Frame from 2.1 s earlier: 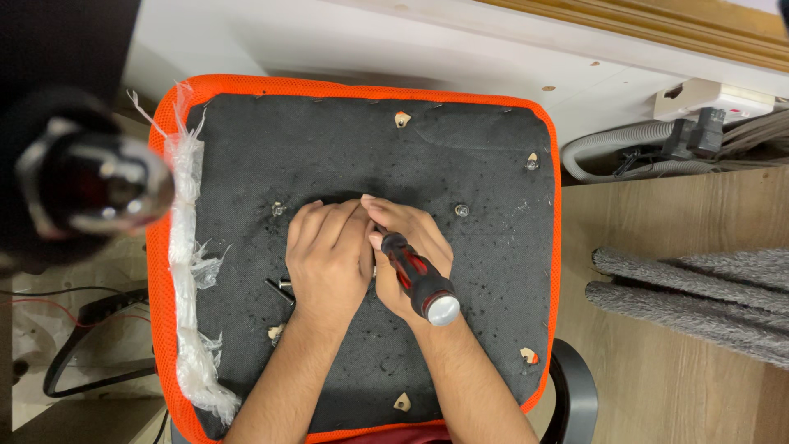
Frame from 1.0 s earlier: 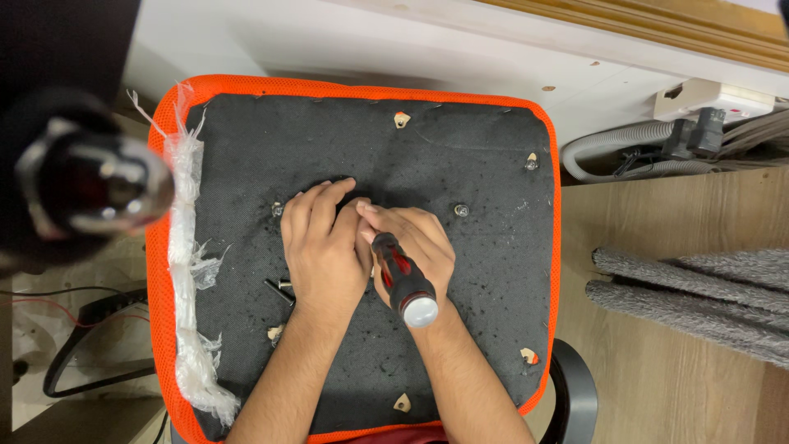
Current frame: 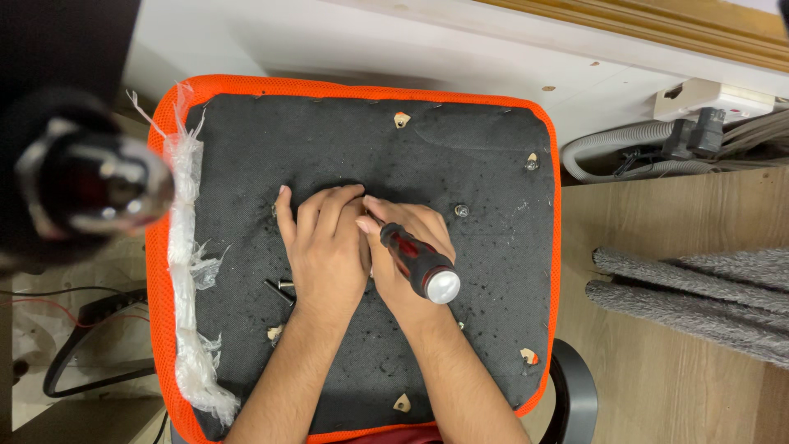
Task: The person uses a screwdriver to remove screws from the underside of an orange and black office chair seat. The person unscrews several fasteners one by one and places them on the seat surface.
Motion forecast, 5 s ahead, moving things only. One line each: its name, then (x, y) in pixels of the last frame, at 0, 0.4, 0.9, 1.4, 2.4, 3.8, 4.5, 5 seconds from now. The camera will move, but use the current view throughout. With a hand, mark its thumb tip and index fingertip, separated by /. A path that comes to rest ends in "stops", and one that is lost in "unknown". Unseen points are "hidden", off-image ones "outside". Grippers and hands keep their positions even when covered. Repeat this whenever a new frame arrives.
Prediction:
red and black screwdriver: (411, 254) (409, 258) (398, 264) (406, 263) (416, 259) (410, 259) (421, 267) (427, 261)
right hand: (361, 220)/(369, 208) (361, 221)/(374, 216) (358, 219)/(369, 215) (359, 221)/(359, 219) (361, 224)/(361, 220) (364, 225)/(369, 223) (362, 227)/(381, 222) (369, 226)/(384, 219)

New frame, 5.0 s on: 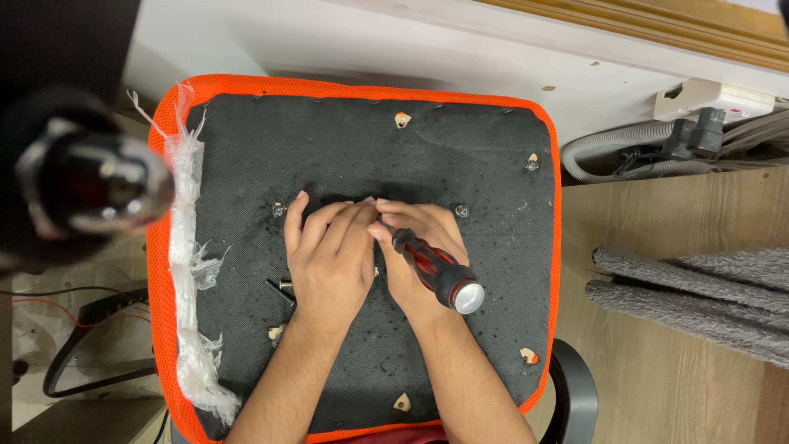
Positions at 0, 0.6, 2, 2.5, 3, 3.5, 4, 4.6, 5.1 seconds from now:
red and black screwdriver: (427, 261) (405, 248) (410, 268) (410, 273) (416, 275) (401, 271) (407, 286) (405, 268) (409, 258)
right hand: (369, 226)/(384, 220) (365, 221)/(369, 208) (364, 225)/(370, 212) (354, 230)/(363, 224) (369, 233)/(377, 224) (363, 227)/(370, 223) (359, 230)/(363, 219) (367, 229)/(372, 221) (365, 225)/(376, 221)

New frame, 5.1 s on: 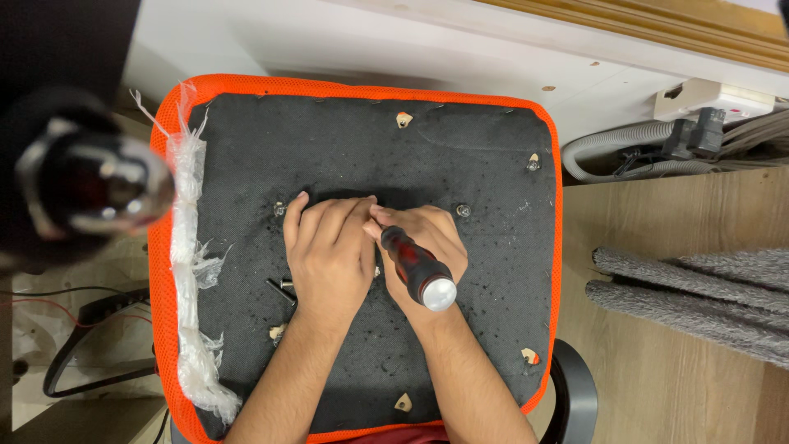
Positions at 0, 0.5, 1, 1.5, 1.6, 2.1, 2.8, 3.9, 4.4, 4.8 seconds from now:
left hand: (366, 216)/(368, 203) (369, 215)/(369, 200) (366, 215)/(362, 190) (368, 215)/(364, 190) (365, 212)/(365, 192) (365, 213)/(365, 197) (363, 212)/(364, 190) (367, 213)/(360, 189) (368, 213)/(360, 191) (370, 212)/(365, 205)

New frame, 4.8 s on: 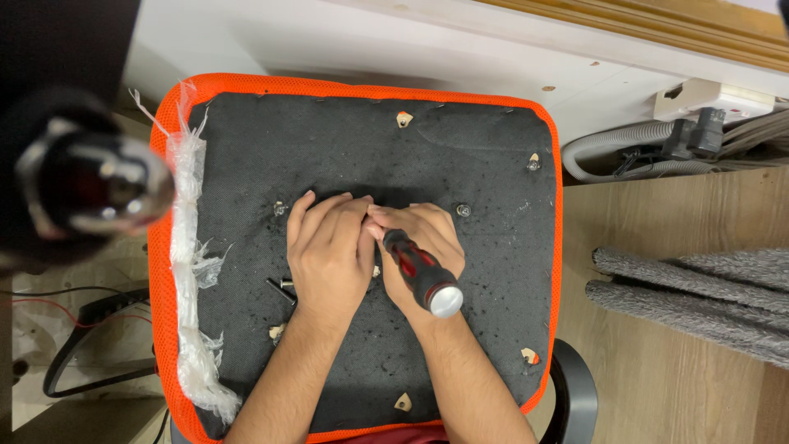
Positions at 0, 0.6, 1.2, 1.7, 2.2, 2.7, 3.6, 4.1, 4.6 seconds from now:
red and black screwdriver: (413, 264) (429, 270) (393, 191) (375, 189) (369, 195) (450, 321) (408, 301) (389, 260) (428, 262)
right hand: (369, 224)/(375, 217) (370, 229)/(378, 218) (406, 237)/(409, 231) (391, 230)/(400, 221) (386, 235)/(392, 224) (402, 255)/(406, 247) (366, 240)/(366, 232) (355, 229)/(362, 213) (370, 225)/(373, 212)

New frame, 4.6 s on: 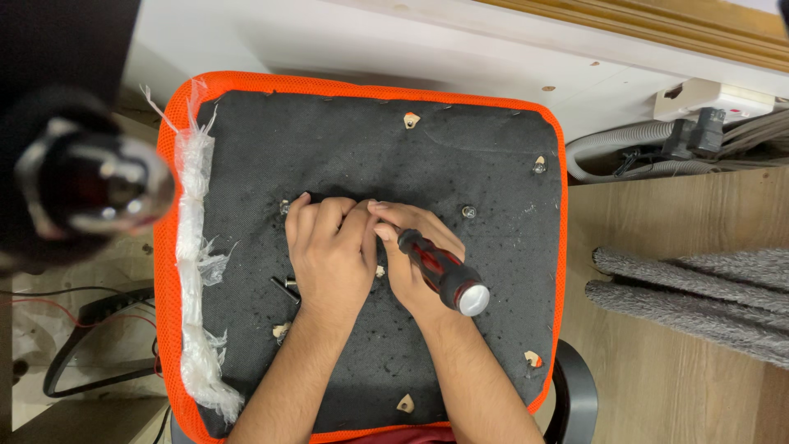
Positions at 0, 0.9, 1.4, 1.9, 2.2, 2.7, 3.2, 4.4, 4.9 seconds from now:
red and black screwdriver: (432, 261) (422, 273) (414, 266) (401, 264) (400, 278) (415, 271) (407, 272) (424, 259) (433, 270)

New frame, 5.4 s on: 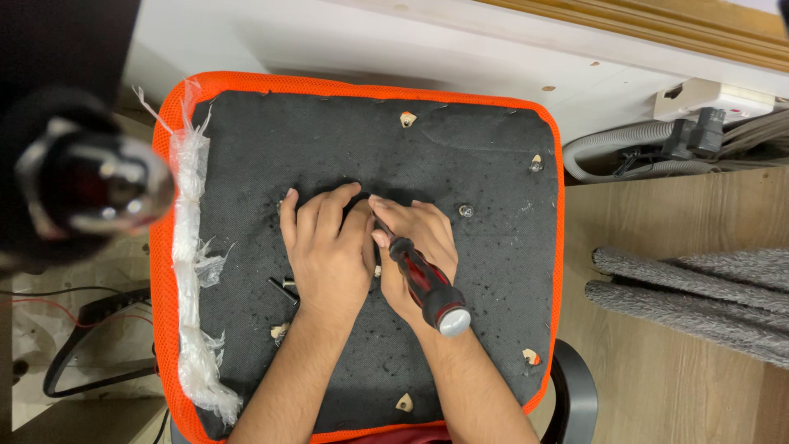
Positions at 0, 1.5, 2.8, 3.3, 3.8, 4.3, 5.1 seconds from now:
red and black screwdriver: (419, 275) (461, 261) (547, 198) (490, 193) (480, 202) (480, 286) (486, 191)
left hand: (369, 214)/(365, 205) (380, 220)/(373, 193) (335, 215)/(309, 192) (373, 240)/(370, 212) (379, 227)/(376, 215) (378, 223)/(372, 215) (376, 223)/(368, 215)
right hand: (376, 228)/(374, 211) (390, 217)/(388, 219) (515, 209)/(475, 234) (470, 225)/(468, 262) (449, 237)/(440, 262) (410, 256)/(411, 251) (468, 233)/(452, 237)

